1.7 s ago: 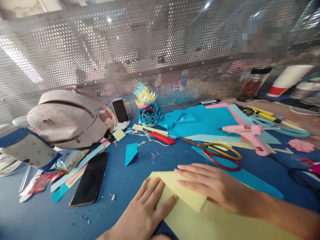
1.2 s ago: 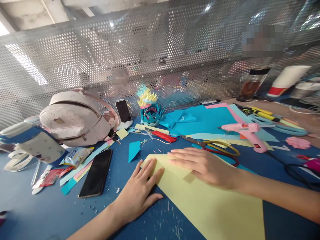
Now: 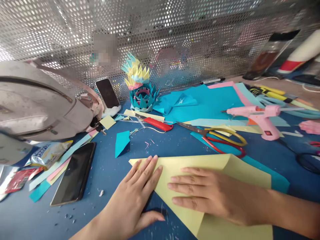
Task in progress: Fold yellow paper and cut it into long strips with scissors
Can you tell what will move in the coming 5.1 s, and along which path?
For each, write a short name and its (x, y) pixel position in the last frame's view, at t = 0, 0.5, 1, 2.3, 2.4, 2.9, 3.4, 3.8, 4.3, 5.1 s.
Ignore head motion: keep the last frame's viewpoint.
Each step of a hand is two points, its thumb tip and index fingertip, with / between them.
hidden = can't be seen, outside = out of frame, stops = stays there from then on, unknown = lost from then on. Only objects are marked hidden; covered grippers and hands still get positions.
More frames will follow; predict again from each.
yellow paper sheet: (218, 223) (214, 190) (215, 192) (216, 194) (215, 194) (215, 196) (218, 203) (216, 199) (216, 204) (216, 204)
left hand: (166, 223)/(164, 168) (166, 227)/(164, 168) (167, 227)/(165, 170) (166, 219)/(164, 171) (166, 220)/(164, 172) (166, 220)/(164, 172) (165, 223)/(166, 173) (164, 220)/(165, 172) (164, 216)/(166, 172) (163, 213)/(166, 172)
right hand: (200, 211)/(173, 203) (203, 212)/(173, 201) (204, 213)/(174, 202) (206, 214)/(176, 206) (205, 214)/(176, 206) (204, 213)/(175, 207) (206, 218)/(176, 213) (206, 218)/(175, 211) (206, 226)/(177, 208) (206, 228)/(177, 207)

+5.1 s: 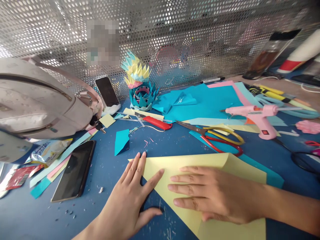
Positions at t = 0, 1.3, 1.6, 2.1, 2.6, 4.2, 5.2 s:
yellow paper sheet: (213, 200) (212, 197) (214, 205) (217, 217) (209, 212) (220, 211) (221, 222)
left hand: (161, 208)/(165, 170) (160, 210)/(141, 160) (164, 227)/(147, 169) outside/(166, 189) outside/(166, 190) outside/(173, 197) (188, 172)/(187, 179)
right hand: (202, 222)/(175, 203) (199, 219)/(173, 205) (200, 220)/(174, 208) (168, 190)/(153, 180) (137, 172)/(129, 162) (223, 154)/(220, 158) (211, 172)/(212, 174)

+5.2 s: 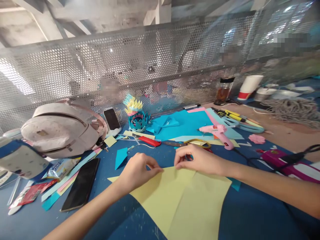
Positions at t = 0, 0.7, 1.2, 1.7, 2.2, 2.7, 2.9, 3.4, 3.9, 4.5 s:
yellow paper sheet: (180, 197) (185, 194) (186, 200) (156, 201) (175, 194) (159, 185) (157, 180) (158, 182) (157, 191) (158, 198)
left hand: (161, 168)/(162, 173) (112, 151)/(111, 159) (155, 170)/(161, 176) (129, 174)/(133, 184) (127, 168)/(130, 174) (140, 181)/(139, 162) (146, 181)/(145, 175) (139, 175)/(141, 178) (135, 177)/(140, 179) (133, 183)/(141, 184)
right hand: (175, 167)/(177, 168) (182, 163)/(185, 166) (172, 168)/(173, 172) (185, 165)/(190, 170) (179, 165)/(181, 171) (173, 161)/(176, 166) (171, 162)/(174, 165) (179, 165)/(180, 170) (180, 166)/(180, 172) (189, 170)/(188, 173)

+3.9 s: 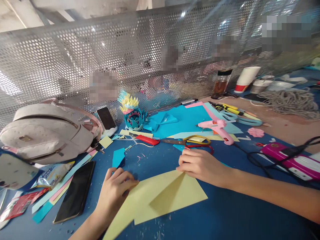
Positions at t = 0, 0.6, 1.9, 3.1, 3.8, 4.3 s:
yellow paper sheet: (158, 195) (160, 202) (165, 184) (160, 193) (159, 199) (178, 211)
left hand: (133, 181)/(139, 182) (131, 188)/(140, 188) (138, 185)/(144, 178) (129, 184)/(136, 184) (122, 190)/(136, 187) (137, 180)/(143, 184)
right hand: (181, 166)/(181, 172) (190, 170)/(189, 173) (182, 160)/(190, 168) (189, 165)/(181, 169) (182, 165)/(188, 166) (183, 163)/(184, 165)

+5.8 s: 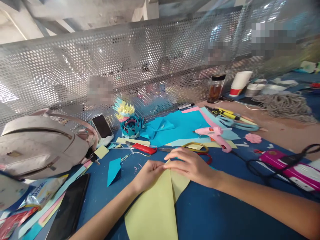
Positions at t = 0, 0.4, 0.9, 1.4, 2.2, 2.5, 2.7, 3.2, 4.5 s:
yellow paper sheet: (155, 203) (154, 209) (164, 214) (157, 220) (159, 221) (159, 231) (161, 229) (160, 236) (161, 225)
left hand: (171, 164)/(160, 175) (169, 164)/(169, 175) (144, 164)/(155, 159) (137, 210)/(135, 200) (128, 210)/(130, 211) (124, 218)/(133, 213) (122, 230)/(133, 218) outside/(131, 226) (127, 230)/(134, 211)
right hand: (172, 166)/(165, 166) (176, 198)/(164, 208) (175, 167)/(165, 170) (164, 186)/(162, 187) (181, 185)/(182, 193) (187, 191)/(184, 198) (203, 188)/(190, 194) (188, 187)/(188, 189) (175, 185)/(190, 195)

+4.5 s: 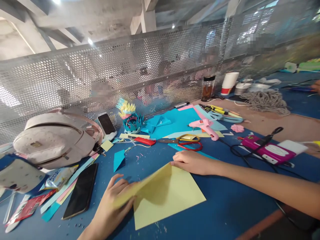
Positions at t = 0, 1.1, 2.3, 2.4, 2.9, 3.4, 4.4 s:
yellow paper sheet: (160, 190) (158, 193) (158, 206) (154, 209) (154, 200) (155, 198) (151, 201)
left hand: (134, 195)/(139, 182) (131, 187)/(138, 189) (138, 193)/(142, 193) (152, 184)/(152, 180) (168, 157)/(156, 168) (169, 156)/(160, 167) (166, 152)/(164, 164)
right hand: (171, 162)/(182, 169) (177, 162)/(180, 169) (176, 168)/(177, 169) (171, 168)/(170, 167) (167, 156)/(165, 151) (168, 156)/(167, 153) (172, 170)/(164, 178)

